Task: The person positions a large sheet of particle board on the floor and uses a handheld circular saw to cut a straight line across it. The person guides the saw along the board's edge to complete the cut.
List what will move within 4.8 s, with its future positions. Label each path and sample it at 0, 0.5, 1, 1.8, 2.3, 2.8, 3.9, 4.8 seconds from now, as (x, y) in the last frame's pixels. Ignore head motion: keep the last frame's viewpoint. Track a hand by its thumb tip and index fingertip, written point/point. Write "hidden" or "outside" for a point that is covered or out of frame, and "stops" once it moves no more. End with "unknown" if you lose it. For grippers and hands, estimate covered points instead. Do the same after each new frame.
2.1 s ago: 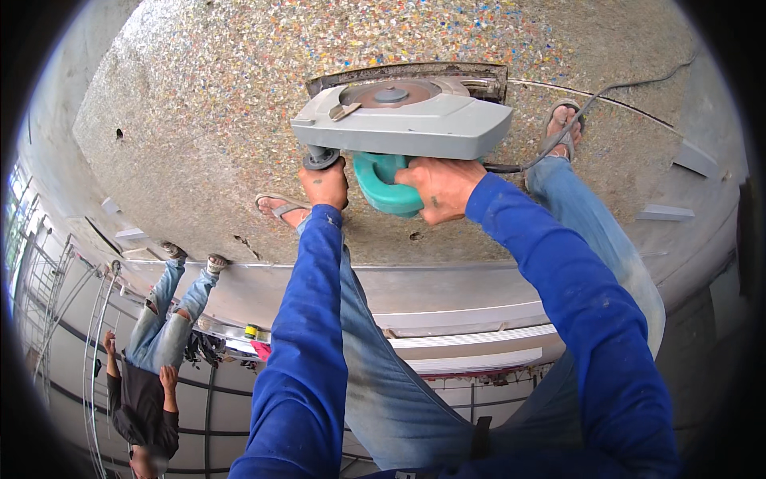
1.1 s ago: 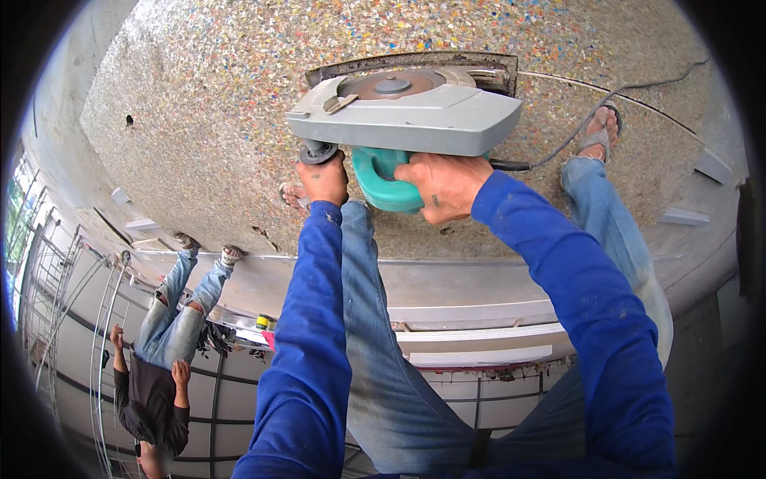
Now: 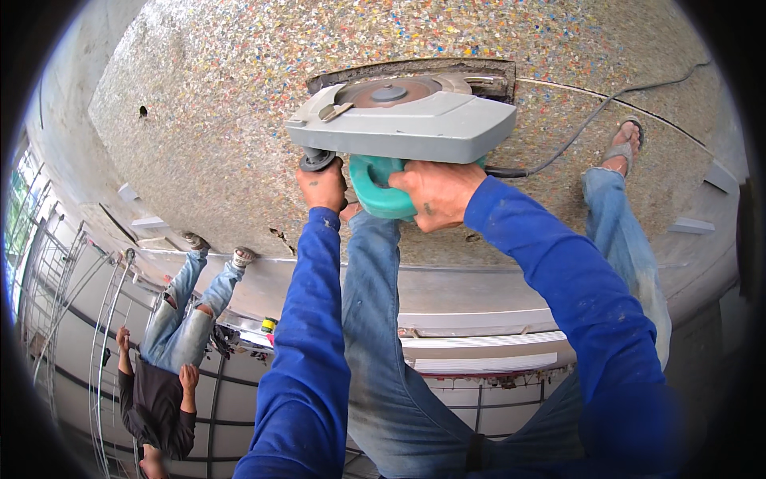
grey and teal circular saw: (400, 129) (379, 132) (357, 136) (353, 134) (349, 138) (328, 140) (290, 147) (262, 154)
left hand: (340, 157)/(338, 160) (321, 159)/(318, 158) (304, 162)/(302, 161) (300, 158)/(300, 162) (297, 162)/(296, 165) (284, 164)/(282, 171) (253, 171)/(253, 175) (232, 175)/(232, 180)
right hand: (427, 208)/(408, 189) (401, 208)/(385, 190) (377, 209)/(360, 191) (374, 208)/(357, 192) (370, 211)/(350, 191) (347, 213)/(328, 193) (301, 215)/(287, 197) (267, 217)/(257, 201)

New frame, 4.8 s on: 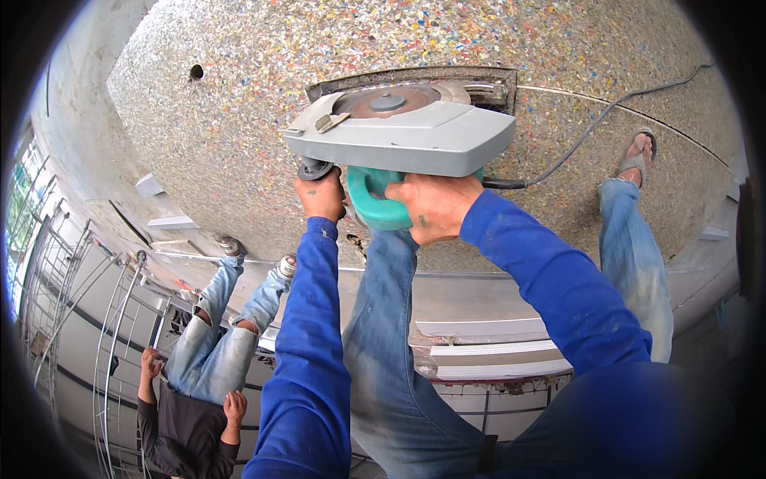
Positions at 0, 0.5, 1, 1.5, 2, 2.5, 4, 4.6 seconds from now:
grey and teal circular saw: (400, 141) (387, 137) (390, 136) (374, 142) (354, 145) (338, 145) (287, 156) (270, 158)
left hand: (336, 165)/(334, 171) (331, 163)/(327, 165) (329, 165)/(329, 167) (321, 169)/(320, 173) (305, 169)/(303, 173) (291, 172)/(289, 176) (254, 179)/(253, 179) (240, 181)/(240, 181)
right hand: (420, 222)/(404, 200) (411, 217)/(397, 202) (416, 217)/(396, 201) (402, 219)/(380, 199) (376, 219)/(355, 201) (357, 219)/(338, 202) (295, 222)/(284, 207) (274, 221)/(264, 207)

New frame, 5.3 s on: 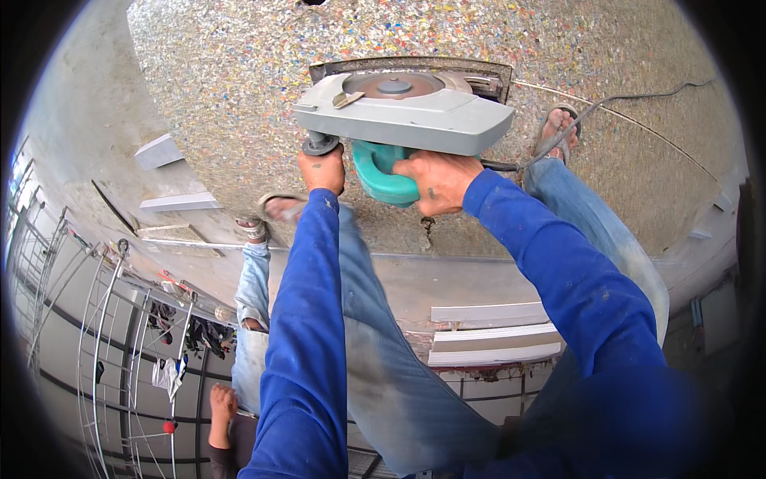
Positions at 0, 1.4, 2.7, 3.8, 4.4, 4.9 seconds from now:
grey and teal circular saw: (403, 121) (365, 123) (321, 130) (304, 131) (299, 132) (284, 136)
left hand: (337, 145)/(335, 150) (306, 150)/(304, 155) (272, 154)/(271, 157) (262, 150)/(263, 155) (257, 157)/(257, 160) (248, 160)/(246, 166)
right hand: (429, 198)/(409, 181) (386, 197)/(369, 179) (337, 199)/(323, 183) (320, 195)/(306, 183) (310, 200)/(296, 183) (295, 202)/(279, 185)

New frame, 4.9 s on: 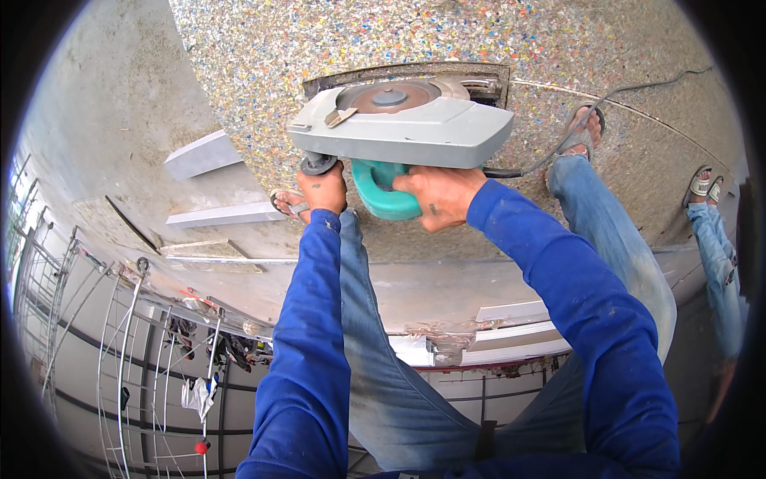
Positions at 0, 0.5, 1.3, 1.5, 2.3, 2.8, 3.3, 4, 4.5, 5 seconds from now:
grey and teal circular saw: (400, 133) (381, 133) (350, 136) (344, 138) (307, 144) (305, 143) (305, 144) (281, 151) (268, 152) (259, 154)
left hand: (339, 160)/(336, 167) (321, 162)/(319, 166) (299, 166)/(297, 170) (294, 170)/(293, 171) (264, 171)/(262, 174) (265, 168)/(264, 174) (264, 172)/(263, 176) (245, 176)/(244, 183) (234, 177)/(234, 184) (226, 179)/(226, 185)
right hand: (432, 209)/(410, 189) (409, 210)/(391, 190) (374, 210)/(355, 193) (368, 213)/(350, 195) (322, 215)/(305, 198) (320, 208)/(308, 196) (322, 213)/(307, 198) (295, 217)/(282, 203) (277, 218)/(259, 203) (266, 215)/(252, 203)

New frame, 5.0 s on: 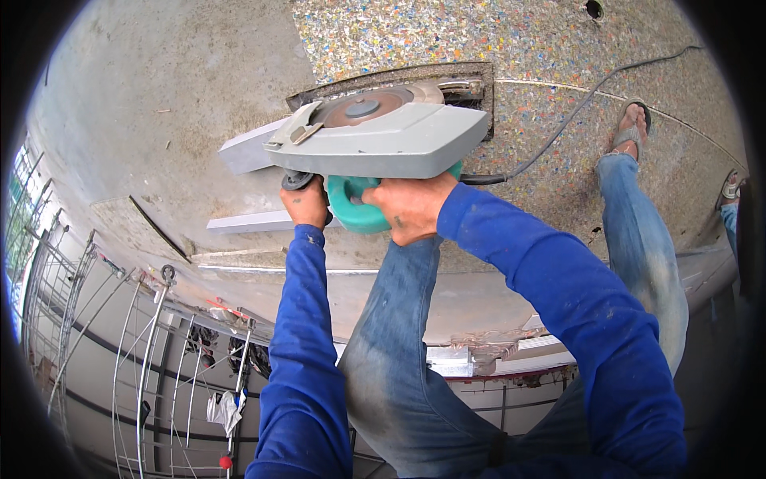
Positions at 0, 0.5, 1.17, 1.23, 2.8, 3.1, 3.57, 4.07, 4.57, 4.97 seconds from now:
grey and teal circular saw: (378, 141) (351, 142) (356, 144) (357, 145) (377, 379) outside hidden hidden hidden hidden
left hand: (317, 171)/(317, 179) (295, 174)/(295, 179) (305, 166)/(304, 170) (307, 164)/(306, 167) (326, 418)/(318, 426) outside unknown
right hand: (403, 217)/(376, 200) (374, 219)/(340, 201) (378, 217)/(352, 190) (378, 213)/(354, 188) (476, 428)/(426, 424) outside unknown

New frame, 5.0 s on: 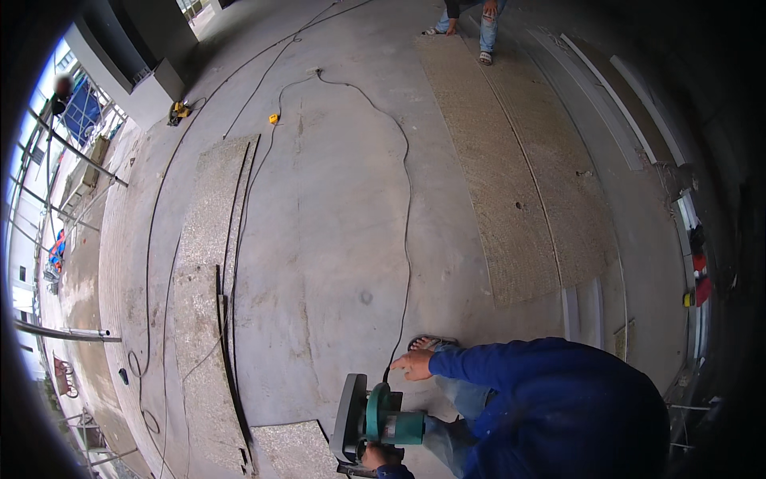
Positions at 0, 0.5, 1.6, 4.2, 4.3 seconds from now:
grey and teal circular saw: (371, 422) (324, 373) (345, 395) hidden hidden
left hand: (379, 441)/(381, 442) (321, 388)/(325, 389) (342, 421)/(347, 420) unknown
right hand: (408, 376)/(391, 369) (569, 457)/(569, 452) (543, 472)/(546, 466) unknown

